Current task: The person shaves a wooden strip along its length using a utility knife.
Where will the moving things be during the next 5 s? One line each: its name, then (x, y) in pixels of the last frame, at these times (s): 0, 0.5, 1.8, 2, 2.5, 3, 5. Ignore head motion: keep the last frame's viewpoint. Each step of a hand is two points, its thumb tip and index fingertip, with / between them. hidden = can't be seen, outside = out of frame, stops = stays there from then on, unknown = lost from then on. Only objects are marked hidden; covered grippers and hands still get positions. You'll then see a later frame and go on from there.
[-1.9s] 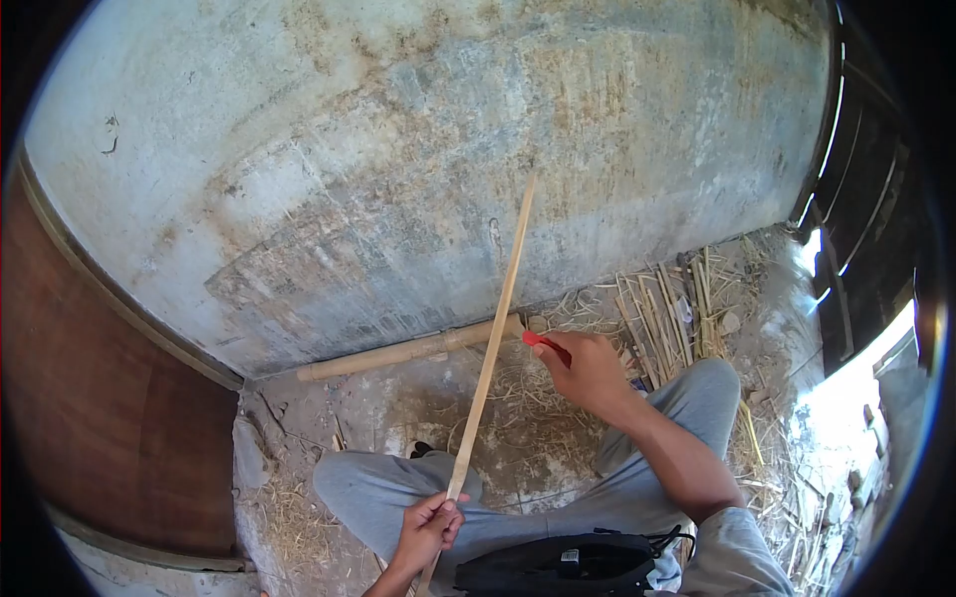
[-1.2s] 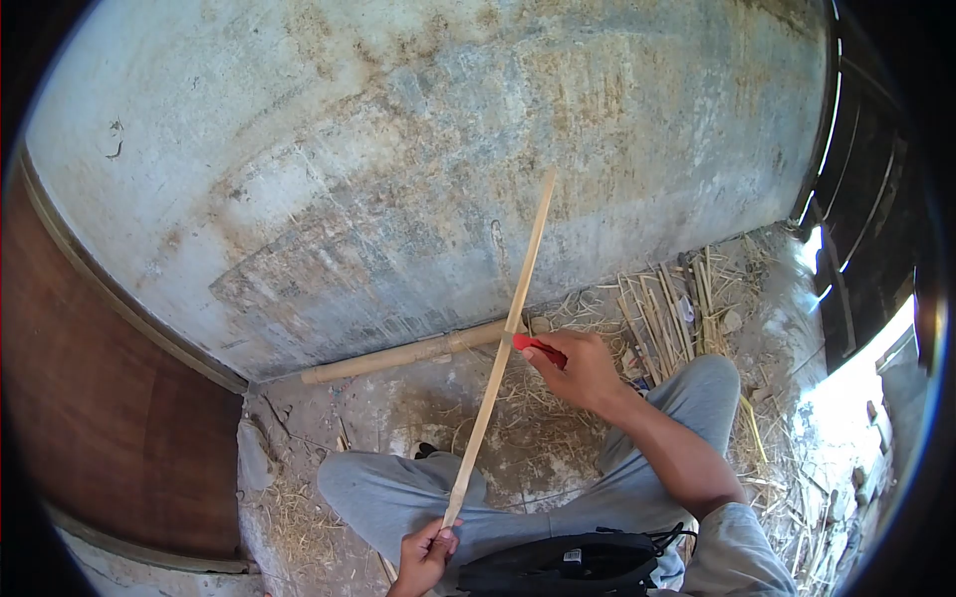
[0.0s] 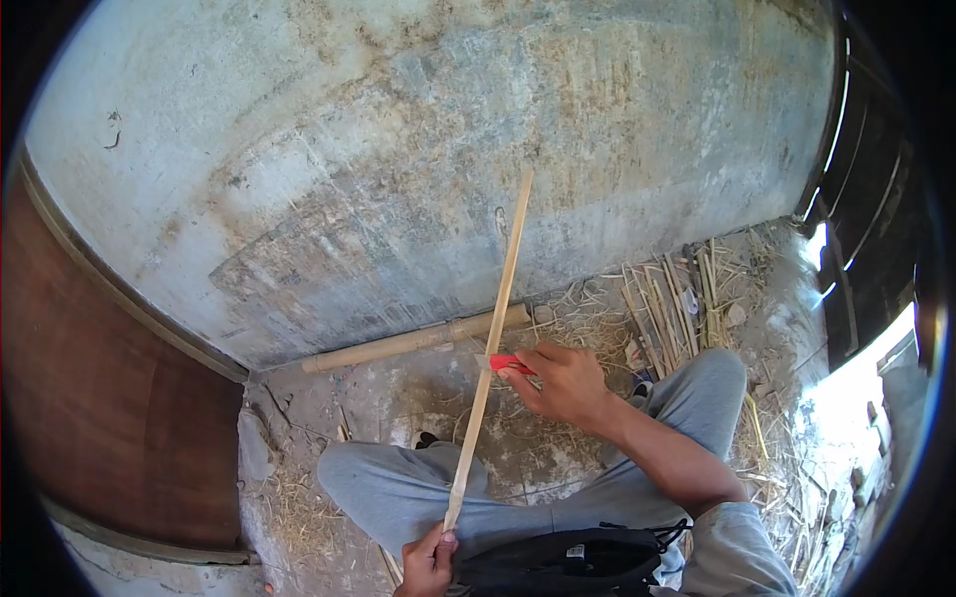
long thin bamboo strip: (460, 481) (462, 485) (455, 494) (458, 496) (456, 506) (453, 520) (429, 513)
red utility knife: (515, 364) (517, 360) (510, 392) (514, 382) (514, 368) (520, 354) (575, 294)
left hand: (451, 534)/(454, 524) (451, 539)/(453, 527) (441, 544)/(440, 525) (443, 548)/(442, 529) (440, 555)/(443, 543) (438, 572)/(442, 558) outside
right hand: (509, 377)/(523, 360) (511, 370)/(524, 355) (507, 405)/(518, 390) (507, 392)/(522, 382) (508, 377)/(523, 363) (513, 363)/(527, 354) (579, 297)/(593, 308)

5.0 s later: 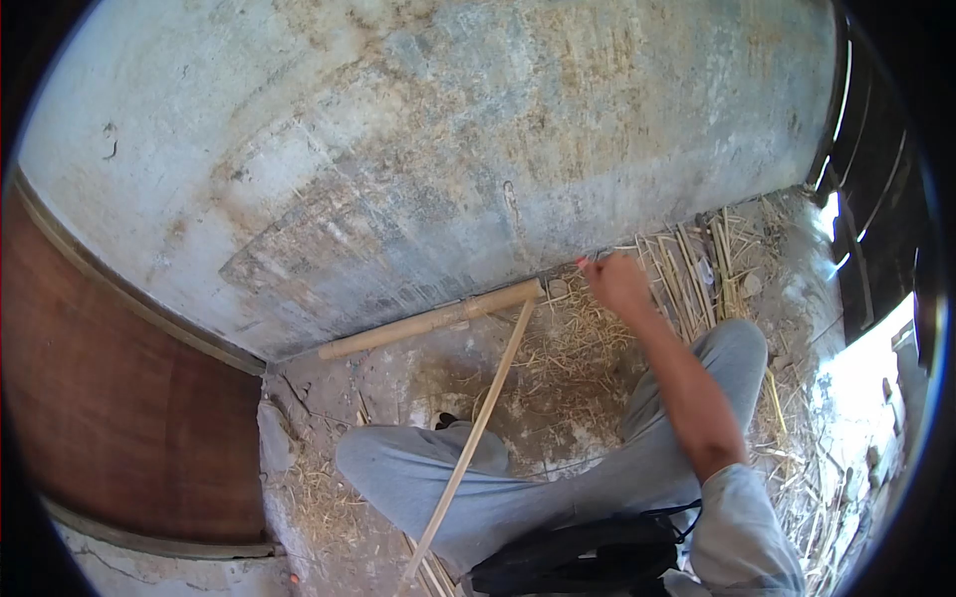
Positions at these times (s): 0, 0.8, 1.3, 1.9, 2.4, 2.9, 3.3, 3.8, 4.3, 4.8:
long thin bamboo strip: (448, 496) (426, 396) (490, 282) (477, 308) (497, 303) (499, 287) (488, 292) (479, 296) (487, 294) (488, 292)
red utility knife: (589, 266) (607, 240) (639, 220) (637, 239) (633, 245) (658, 237) (650, 237) stops
left hand: outside/(397, 596) (382, 490)/(392, 492) (441, 326)/(426, 318) (462, 331)/(448, 313) (474, 337)/(452, 310) (439, 330)/(420, 307) (424, 332)/(414, 319) (406, 331)/(404, 326) (430, 338)/(414, 326) (430, 336)/(413, 325)
right hand: (592, 269)/(608, 279) (575, 234)/(569, 237) (613, 205)/(605, 212) (611, 225)/(607, 231) (605, 229)/(609, 253) (636, 211)/(635, 235) (630, 211)/(629, 235) (616, 212)/(620, 234) (622, 211)/(625, 240) (625, 212)/(623, 233)

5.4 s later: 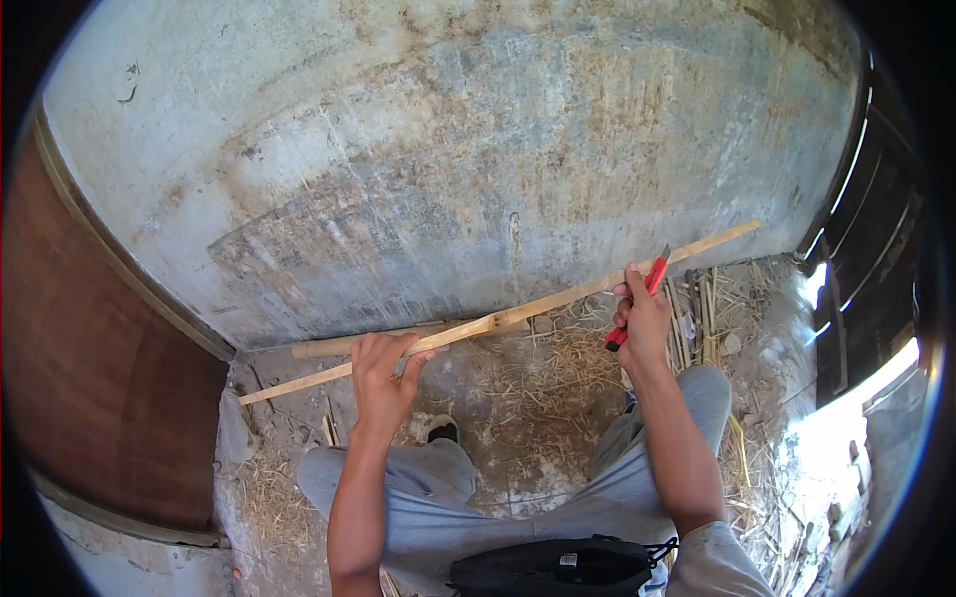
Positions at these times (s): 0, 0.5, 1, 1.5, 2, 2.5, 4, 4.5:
long thin bamboo strip: (496, 319) (497, 322) (503, 322) (512, 321) (524, 379) (515, 387) (490, 395) (494, 389)
red utility knife: (648, 291) (645, 291) (647, 291) (647, 294) (617, 305) (587, 308) (520, 394) (524, 386)
left hand: (429, 355)/(416, 341) (430, 357)/(417, 343) (432, 358)/(421, 346) (436, 356)/(430, 348) (460, 438)/(453, 421) (505, 389)/(522, 400) (480, 395)/(496, 411) (481, 394)/(497, 412)
right hand: (632, 265)/(629, 283) (630, 266)/(624, 286) (632, 265)/(626, 286) (639, 262)/(631, 279) (590, 293)/(591, 312) (564, 309)/(564, 323) (513, 405)/(525, 386) (516, 397)/(530, 380)

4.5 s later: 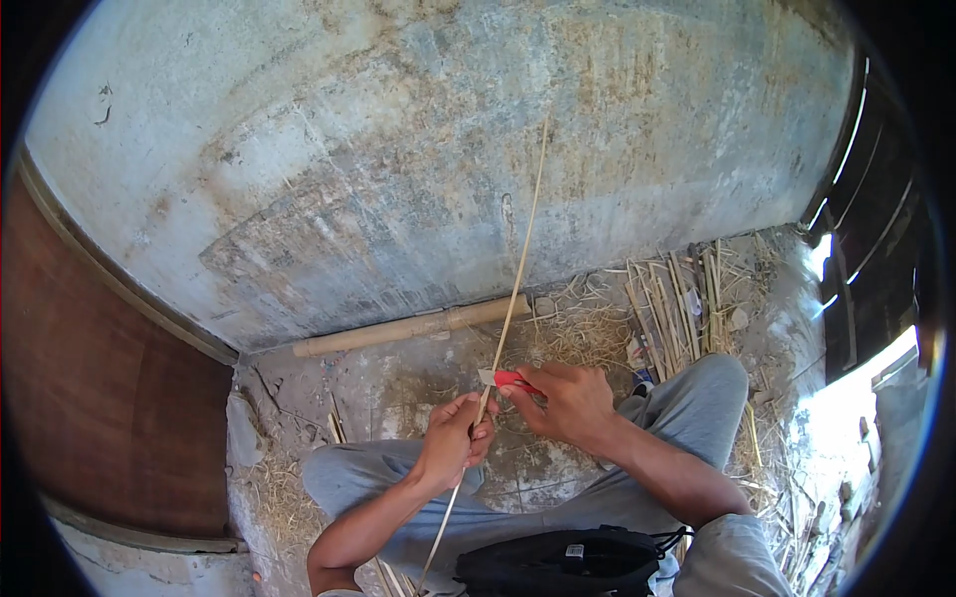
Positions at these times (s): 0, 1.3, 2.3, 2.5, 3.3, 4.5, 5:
red utility knife: (520, 382) (524, 393) (518, 397) (518, 393) (527, 363) (518, 384) (519, 381)
right hand: (512, 394)/(526, 375) (515, 403)/(528, 387) (512, 405)/(522, 389) (508, 407)/(522, 391) (518, 372)/(527, 351) (511, 395)/(522, 376) (510, 394)/(522, 374)

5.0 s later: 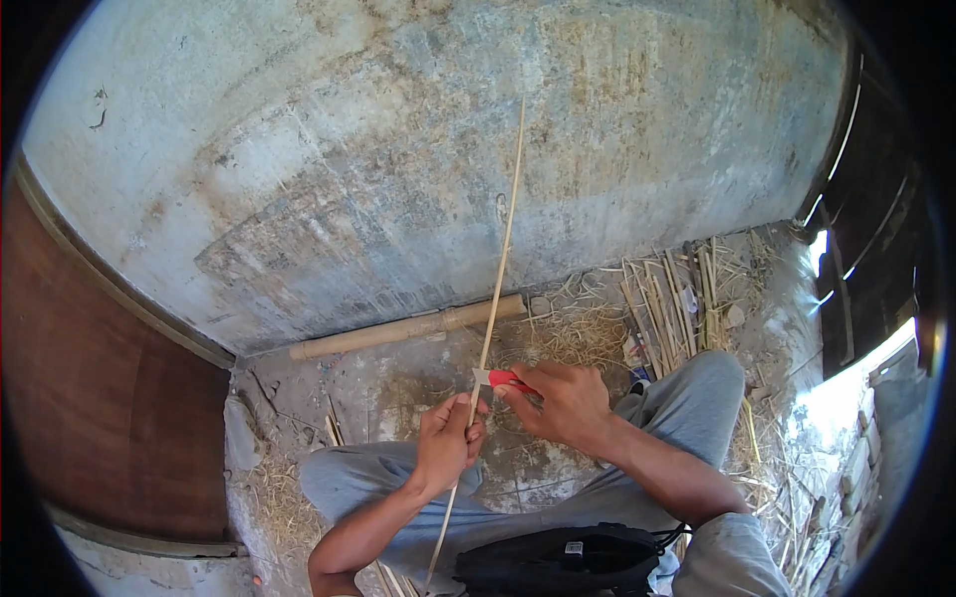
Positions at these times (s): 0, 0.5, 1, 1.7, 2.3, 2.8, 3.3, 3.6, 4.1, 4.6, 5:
long thin bamboo strip: (476, 390) (477, 389) (482, 388) (480, 390) (517, 415) (480, 390) (489, 401) (480, 435) (434, 477) (443, 512) (427, 499)
red utility knife: (515, 381) (514, 380) (518, 381) (513, 380) (598, 291) (512, 391) (534, 351) (559, 303) (505, 343) (560, 293) (509, 368)
left hand: (464, 395)/(483, 412) (464, 394)/(483, 412) (467, 393)/(488, 411) (466, 397)/(487, 416) (499, 427)/(516, 446) (465, 394)/(486, 411) (475, 412)/(493, 432) (459, 464)/(474, 482) (406, 532)/(423, 546) (395, 576)/(415, 588) (392, 568)/(405, 586)
right hand: (506, 393)/(518, 373) (506, 392)/(518, 373) (511, 395)/(521, 374) (505, 393)/(516, 371) (585, 288)/(590, 280) (505, 403)/(514, 381) (526, 357)/(538, 344) (547, 306)/(560, 302) (498, 353)/(511, 338) (552, 290)/(558, 283) (499, 378)/(507, 365)

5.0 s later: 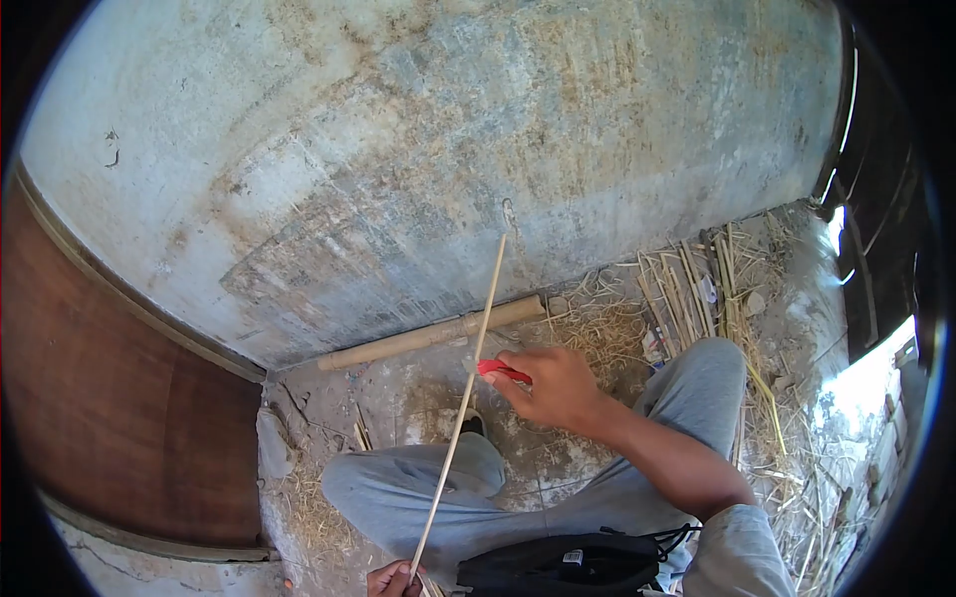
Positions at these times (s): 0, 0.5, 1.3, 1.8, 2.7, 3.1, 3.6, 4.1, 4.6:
long thin bamboo strip: (438, 497) (437, 512) (395, 487) (469, 354) (462, 375) (452, 386) (458, 387) (460, 390) (476, 423)
red utility knife: (505, 370) (515, 338) (507, 353) (507, 352) (498, 377) (489, 389) (494, 379) (499, 366) (528, 314)
left hand: (402, 562)/(414, 579) (399, 585)/(419, 591) (384, 548)/(399, 558) (455, 368)/(475, 379) (454, 397)/(472, 403) (447, 417)/(465, 419) (451, 417)/(470, 418) (453, 424)/(470, 425) (461, 459)/(476, 459)
right hand: (494, 379)/(505, 367) (507, 345)/(522, 334) (485, 359)/(497, 364) (497, 361)/(502, 340) (481, 391)/(498, 371) (476, 406)/(486, 382) (479, 394)/(490, 373) (483, 379)/(492, 358) (518, 319)/(529, 310)

